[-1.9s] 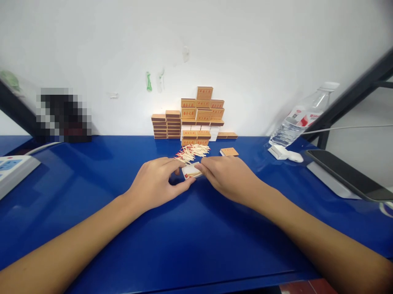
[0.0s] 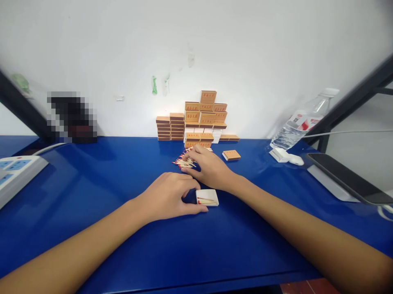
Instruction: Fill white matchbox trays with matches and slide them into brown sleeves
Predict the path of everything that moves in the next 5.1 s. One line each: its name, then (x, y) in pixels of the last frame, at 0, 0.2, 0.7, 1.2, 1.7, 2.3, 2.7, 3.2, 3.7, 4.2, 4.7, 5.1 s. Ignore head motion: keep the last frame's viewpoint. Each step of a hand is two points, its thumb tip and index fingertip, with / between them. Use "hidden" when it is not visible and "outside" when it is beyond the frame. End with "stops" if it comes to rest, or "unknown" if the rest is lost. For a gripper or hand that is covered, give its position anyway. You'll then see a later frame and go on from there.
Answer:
white matchbox tray: (207, 198) (207, 197) (204, 192) (203, 192) (201, 187) (197, 182) stops
small bunch of red-tipped matches: (207, 201) (207, 201) (203, 195) (203, 194) (200, 190) (196, 184) hidden hidden hidden hidden hidden hidden
bunch of red-tipped matches: hidden hidden (195, 167) (194, 170) (204, 172) (210, 163) (199, 177) stops
left hand: (207, 208)/(197, 196) (207, 208)/(197, 197) (203, 202)/(195, 192) (202, 201)/(194, 191) (200, 197)/(193, 187) (197, 191)/(190, 181) stops
right hand: (185, 168)/(187, 164) (185, 166)/(189, 166) (203, 169)/(205, 167) (197, 170)/(201, 170) (206, 171)/(210, 174) (209, 164)/(216, 169) (204, 178)/(205, 181) (207, 171)/(208, 174) (204, 172)/(210, 178) (206, 180)/(215, 184) stops

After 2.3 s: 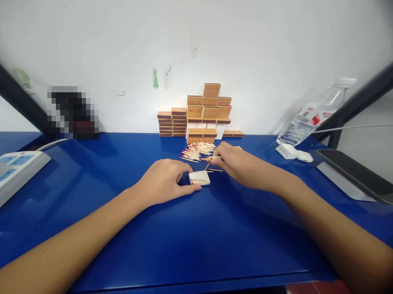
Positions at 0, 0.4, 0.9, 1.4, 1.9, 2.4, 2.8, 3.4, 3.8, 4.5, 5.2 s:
bunch of red-tipped matches: (212, 159) (201, 173) (201, 177) (201, 177) (199, 176) (199, 176) (199, 176) (198, 177) (196, 180) hidden hidden
red-tipped match: (215, 171) hidden hidden hidden hidden hidden hidden hidden hidden (206, 171) (203, 172)
right hand: (212, 160)/(219, 165) (206, 174)/(207, 177) (209, 167)/(210, 170) (206, 168)/(213, 174) (209, 176)/(218, 181) (210, 173)/(221, 181) (209, 175)/(218, 181) (209, 175)/(211, 177) (201, 178)/(202, 182) (213, 171)/(216, 170) (208, 169)/(212, 174)

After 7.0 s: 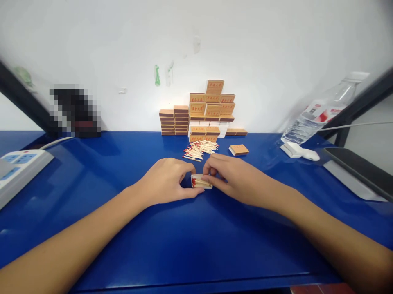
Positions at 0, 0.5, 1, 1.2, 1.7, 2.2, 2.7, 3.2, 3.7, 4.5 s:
bunch of red-tipped matches: hidden (190, 150) (211, 150) (209, 160) (200, 174) (198, 174) (197, 176) (198, 176) (199, 178) hidden
left hand: (202, 189)/(186, 184) (204, 196)/(192, 189) (199, 183)/(187, 180) (198, 181)/(187, 178) (198, 181)/(189, 177) (199, 184)/(189, 178) (199, 184)/(191, 178) (199, 185)/(190, 180) (200, 186)/(189, 182) (200, 184)/(193, 175)
right hand: (208, 173)/(210, 176) (189, 155)/(196, 155) (211, 152)/(218, 154) (206, 162)/(214, 165) (206, 180)/(210, 177) (206, 173)/(206, 176) (205, 176)/(205, 179) (204, 176)/(205, 178) (205, 175)/(209, 179) (214, 157)/(216, 161)

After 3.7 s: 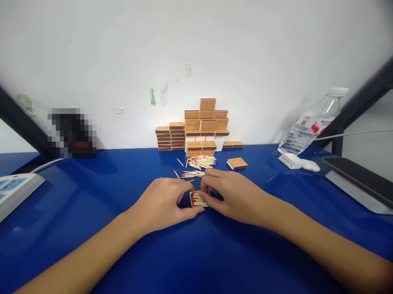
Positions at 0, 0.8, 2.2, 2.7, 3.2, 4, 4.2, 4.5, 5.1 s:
small bunch of red-tipped matches: hidden (202, 174) (197, 192) stops
left hand: (200, 208)/(188, 203) (200, 205)/(192, 194) (199, 203)/(189, 195) (200, 203)/(188, 196) (201, 203)/(189, 196) (200, 203)/(191, 193) (200, 203)/(190, 194) (200, 203)/(189, 197) (200, 202)/(187, 199)
right hand: (205, 195)/(209, 199) (213, 174)/(216, 177) (208, 192)/(216, 196) (206, 190)/(213, 194) (205, 192)/(205, 195) (208, 191)/(213, 194) (206, 191)/(211, 195) (203, 187)/(204, 190) (201, 190)/(203, 193)

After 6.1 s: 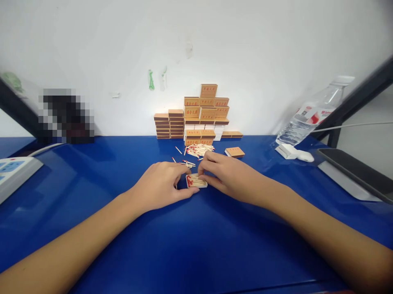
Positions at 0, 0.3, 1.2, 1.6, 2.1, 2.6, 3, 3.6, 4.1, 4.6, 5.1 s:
white matchbox tray: (196, 180) (196, 181) (196, 181) (181, 157) (183, 164) (179, 156) (177, 155) (179, 157) (180, 160) (186, 166) (193, 175)
red-tipped match: hidden hidden hidden (176, 187) (189, 177) (190, 175) (190, 173) (198, 171) (202, 169) (204, 160) hidden
left hand: (196, 189)/(183, 185) (196, 188)/(184, 185) (196, 189)/(186, 184) (184, 164)/(175, 161) (185, 169)/(176, 166) (179, 163)/(172, 158) (178, 160)/(169, 158) (180, 163)/(171, 158) (183, 165)/(174, 161) (187, 172)/(180, 166) (193, 182)/(189, 173)
right hand: (201, 176)/(203, 178) (199, 179)/(203, 182) (201, 174)/(199, 180) (189, 183)/(184, 183) (195, 173)/(195, 178) (199, 160)/(198, 163) (198, 166)/(193, 171) (200, 167)/(208, 173) (206, 168)/(205, 167) (209, 160)/(211, 165) (200, 168)/(200, 172)

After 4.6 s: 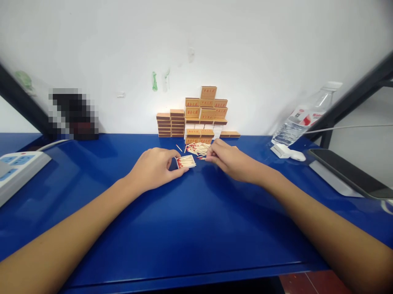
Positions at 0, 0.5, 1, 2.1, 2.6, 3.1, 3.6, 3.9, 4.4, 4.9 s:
white matchbox tray: (186, 163) (193, 171) (192, 172) (189, 162) (189, 160) (186, 156) (181, 150) (186, 157) (193, 166) (193, 165)
brown matchbox sleeve: (232, 150) (232, 150) (232, 150) (206, 158) (207, 158) (215, 156) (215, 159) (216, 160) hidden hidden
left hand: (187, 168)/(180, 163) (192, 177)/(189, 169) (192, 179)/(190, 171) (189, 168)/(187, 160) (189, 167)/(188, 158) (187, 162)/(183, 154) (183, 155)/(176, 150) (187, 163)/(182, 156) (193, 170)/(189, 163) (193, 171)/(189, 162)
right hand: (207, 158)/(210, 162) (199, 164)/(199, 168) (202, 158)/(203, 161) (206, 167)/(203, 155) (206, 168)/(201, 154) (214, 166)/(212, 157) (199, 159)/(201, 160) (206, 152)/(209, 156) (199, 157)/(199, 161) (203, 160)/(204, 164)

